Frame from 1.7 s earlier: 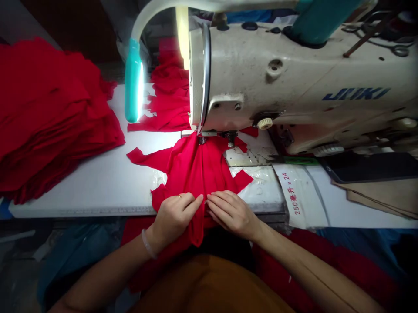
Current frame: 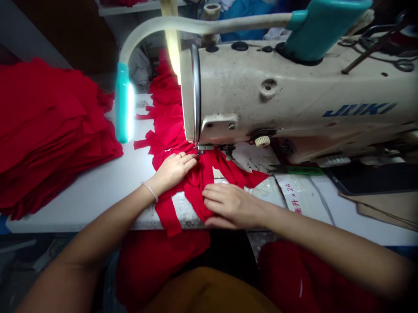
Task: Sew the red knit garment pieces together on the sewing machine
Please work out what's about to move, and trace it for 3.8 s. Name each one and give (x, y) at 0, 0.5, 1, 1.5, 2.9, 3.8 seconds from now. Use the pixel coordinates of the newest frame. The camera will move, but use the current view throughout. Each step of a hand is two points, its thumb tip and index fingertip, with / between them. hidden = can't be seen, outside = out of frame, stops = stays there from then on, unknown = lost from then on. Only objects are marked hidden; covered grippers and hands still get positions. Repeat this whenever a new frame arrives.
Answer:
red knit garment piece: (196, 178) (197, 181) (195, 176) (196, 172) (192, 172) (194, 165)
left hand: (187, 163)/(195, 161) (197, 186)/(195, 182) (201, 194)/(203, 190) (197, 196)/(203, 189) (199, 176)/(196, 168) (195, 178)/(200, 173)
right hand: (205, 225)/(208, 210) (199, 255)/(193, 219) (196, 251)/(191, 221) (196, 243)/(199, 213) (206, 167)/(205, 165) (261, 191)/(255, 180)

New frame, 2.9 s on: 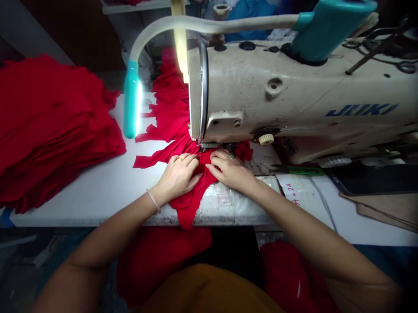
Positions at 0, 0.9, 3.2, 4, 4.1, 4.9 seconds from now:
red knit garment piece: (195, 170) (196, 163) (180, 145) (186, 161) (188, 171) (185, 171)
left hand: (201, 173)/(199, 166) (197, 175)/(202, 171) (187, 161)/(185, 156) (175, 151)/(168, 146) (166, 156)/(159, 156) (196, 179)/(200, 168)
right hand: (209, 165)/(207, 163) (263, 188)/(258, 178) (219, 161)/(218, 152) (225, 183)/(225, 186) (233, 195)/(236, 199) (212, 176)/(206, 174)

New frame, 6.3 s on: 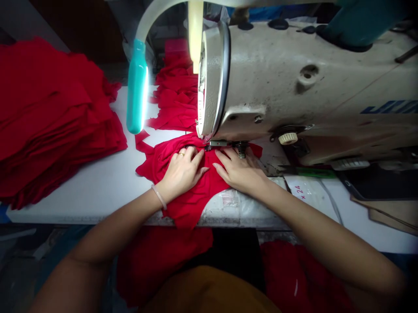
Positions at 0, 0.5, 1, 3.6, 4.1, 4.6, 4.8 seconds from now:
right hand: (217, 164)/(215, 151) (224, 165)/(221, 149) (223, 167)/(215, 148) (239, 194)/(240, 183) stops

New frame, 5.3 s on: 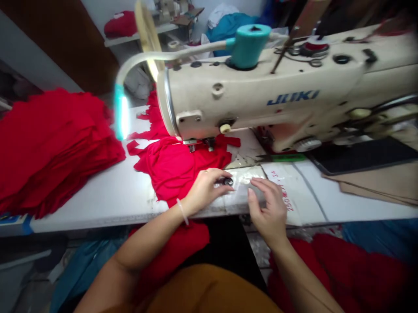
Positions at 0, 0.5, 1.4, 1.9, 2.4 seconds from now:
metal bobbin case: (227, 182) (215, 184) stops
left hand: (234, 188)/(232, 177) (228, 190)/(230, 180) (320, 112)/(326, 98) outside/(319, 26) (343, 59)/(330, 59)
right hand: (251, 192)/(251, 181) (270, 189)/(271, 177) (314, 19)/(324, 28) unknown

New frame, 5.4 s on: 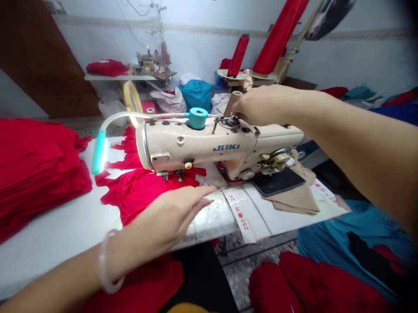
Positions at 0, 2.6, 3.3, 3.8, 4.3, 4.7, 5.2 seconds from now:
metal bobbin case: (177, 208) (177, 208) (177, 208) (175, 208) (173, 209) (161, 223) (159, 239)
bobbin wound with red thread: hidden hidden hidden hidden hidden (171, 229) (155, 237)
left hand: (203, 200)/(213, 192) (242, 121)/(236, 122) (211, 196)/(212, 178) (182, 213)/(187, 200) (170, 212)/(175, 202) (157, 222)/(163, 213) (155, 243)/(161, 228)

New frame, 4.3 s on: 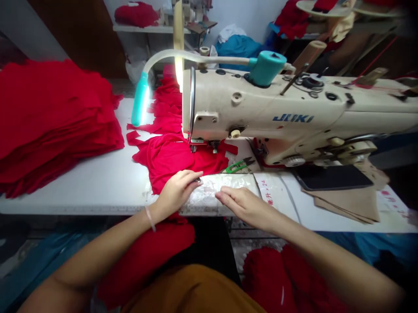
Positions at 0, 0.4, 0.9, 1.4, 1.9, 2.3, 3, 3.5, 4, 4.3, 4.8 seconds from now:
metal bobbin case: (198, 181) (185, 190) (181, 203) (182, 204) (183, 205) (184, 206) (185, 207) (188, 207) (184, 205) (182, 202) (191, 224)
bobbin wound with red thread: hidden (199, 198) (183, 202) hidden hidden hidden hidden hidden hidden hidden hidden
left hand: (199, 182)/(203, 175) (187, 188)/(191, 182) (183, 207)/(188, 195) (182, 206)/(187, 201) (183, 206)/(186, 203) (183, 206)/(188, 200) (186, 210)/(187, 207) (189, 212)/(189, 208) (186, 207)/(184, 204) (184, 204)/(188, 197) (192, 219)/(201, 217)

